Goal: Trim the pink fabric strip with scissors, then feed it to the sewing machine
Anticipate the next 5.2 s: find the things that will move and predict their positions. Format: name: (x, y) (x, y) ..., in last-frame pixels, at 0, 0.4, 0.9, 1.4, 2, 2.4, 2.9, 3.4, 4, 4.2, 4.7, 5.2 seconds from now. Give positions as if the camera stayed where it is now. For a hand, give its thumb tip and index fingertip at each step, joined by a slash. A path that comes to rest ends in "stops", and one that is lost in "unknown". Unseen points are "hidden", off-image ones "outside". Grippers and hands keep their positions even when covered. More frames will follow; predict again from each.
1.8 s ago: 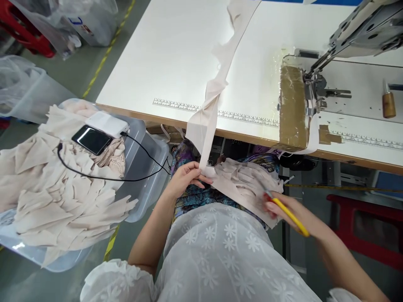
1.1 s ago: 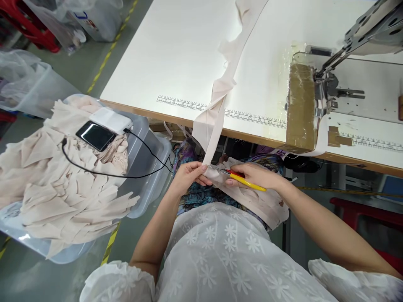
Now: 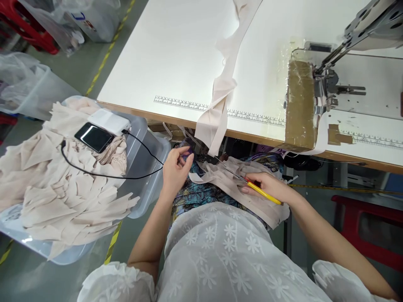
red and yellow handled scissors: (251, 185) (260, 190) (278, 185) (272, 178) (269, 166) (259, 175) (248, 183) (243, 182) (241, 180) (243, 177) (259, 170) (329, 179)
long pink fabric strip: (222, 91) (227, 86) (171, 88) (189, 82) (187, 87) (185, 88) stops
left hand: (195, 154)/(192, 150) (217, 137)/(216, 142) (176, 177)/(180, 175) (222, 157)/(214, 165) (216, 159)/(209, 164) (219, 162)/(212, 168) (221, 169)/(217, 174) (221, 169)/(217, 175) (222, 170)/(217, 176) (224, 169)/(218, 174) (214, 163)/(208, 161) (230, 171)/(227, 164)
right hand: (237, 189)/(255, 188) (247, 192)/(262, 194) (264, 183)/(281, 191) (255, 181)/(261, 180) (251, 173)/(257, 171) unknown

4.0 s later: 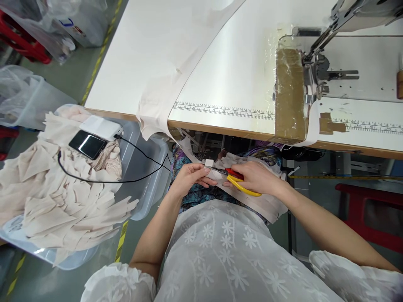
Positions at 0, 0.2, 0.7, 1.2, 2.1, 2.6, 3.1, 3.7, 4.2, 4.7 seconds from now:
red and yellow handled scissors: (234, 177) (236, 174) (252, 165) (318, 172) (312, 200) (310, 209) (238, 184) (232, 180) stops
long pink fabric strip: (167, 91) (168, 91) (167, 91) (168, 89) (180, 95) (206, 91) (211, 95) (210, 97) (210, 97) (214, 95)
left hand: (213, 169)/(210, 175) (214, 167)/(211, 173) (205, 162)/(200, 160) (221, 169)/(220, 162) (169, 73)/(169, 87) (209, 170)/(206, 174) (208, 174)/(208, 179) (206, 174)/(207, 177) (206, 174)/(208, 178) (200, 166)/(200, 164)
right hand: (222, 183)/(242, 180) (222, 177)/(238, 176) (248, 169)/(254, 168) (282, 177)/(285, 165) unknown

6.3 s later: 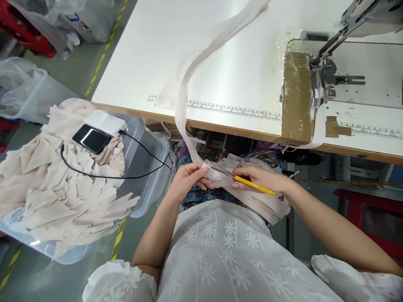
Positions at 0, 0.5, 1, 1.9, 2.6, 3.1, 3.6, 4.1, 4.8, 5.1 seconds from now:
red and yellow handled scissors: (241, 180) (237, 178) (236, 177) hidden hidden (237, 179) (231, 177) (226, 176) (258, 184) (249, 182)
long pink fabric strip: (183, 86) (183, 86) (183, 88) (195, 90) (225, 93) (223, 96) (223, 98) (223, 98) (206, 84) (204, 88)
left hand: (212, 168)/(211, 174) (210, 167)/(210, 172) (213, 168)/(211, 175) (200, 50)/(204, 66) (210, 170)/(209, 172) (207, 170)/(205, 174) (207, 172)/(205, 176) (206, 172)/(204, 178) (185, 154)/(187, 158) (191, 169)/(194, 167)

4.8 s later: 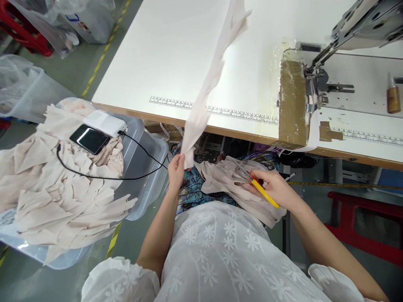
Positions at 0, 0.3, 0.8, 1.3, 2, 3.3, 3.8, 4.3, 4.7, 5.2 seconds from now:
red and yellow handled scissors: (257, 185) (248, 184) (243, 184) (237, 182) (232, 179) hidden hidden (258, 200) (227, 187) (221, 184)
long pink fabric strip: (207, 88) (205, 92) (205, 91) (204, 92) (205, 91) (218, 79) (202, 132) (216, 102) (218, 110) (218, 111)
left hand: (185, 156)/(187, 160) (191, 170)/(193, 168) (212, 173)/(210, 179) (209, 170)/(207, 176) (210, 171)/(207, 177) (218, 57)/(212, 54) (199, 133)/(204, 134) (198, 176)/(197, 178) (196, 180)/(195, 186) (195, 180)/(197, 187)
right hand: (240, 186)/(258, 187) (234, 186)/(252, 187) (229, 189)/(243, 188) (224, 188)/(240, 186) (220, 185)/(239, 181) unknown

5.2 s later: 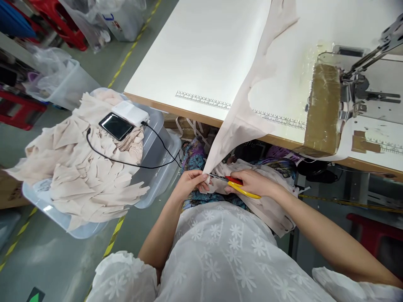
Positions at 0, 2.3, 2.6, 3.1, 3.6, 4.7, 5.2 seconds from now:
red and yellow handled scissors: (234, 183) (257, 177) (252, 177) (248, 178) (244, 177) hidden hidden
long pink fabric strip: (242, 109) (237, 92) (244, 90) (245, 91) (245, 92) (248, 81) (222, 110)
left hand: (210, 175)/(210, 182) (222, 162)/(218, 164) (225, 163)/(220, 168) (221, 165)/(219, 170) (220, 166)/(218, 171) (245, 70)/(238, 69) (218, 108)/(217, 117)
right hand: (224, 187)/(238, 186) (242, 184)/(254, 185) (238, 183)/(252, 182) (234, 182)/(251, 181) (232, 181)/(251, 180) unknown

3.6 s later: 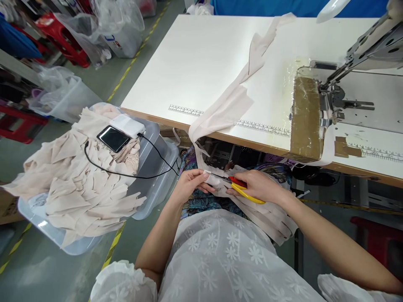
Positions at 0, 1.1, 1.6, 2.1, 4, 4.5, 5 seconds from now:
red and yellow handled scissors: (237, 185) hidden hidden (269, 209) (250, 196) (248, 189) (246, 181)
long pink fabric strip: (230, 106) (235, 95) (210, 123) (231, 106) (231, 107) (207, 104) (215, 98)
left hand: (211, 175)/(211, 180) (231, 85)/(225, 84) (205, 122)/(207, 129) (213, 177)/(210, 179) (213, 149)/(212, 148) (177, 179)/(176, 183) (197, 170)/(197, 177)

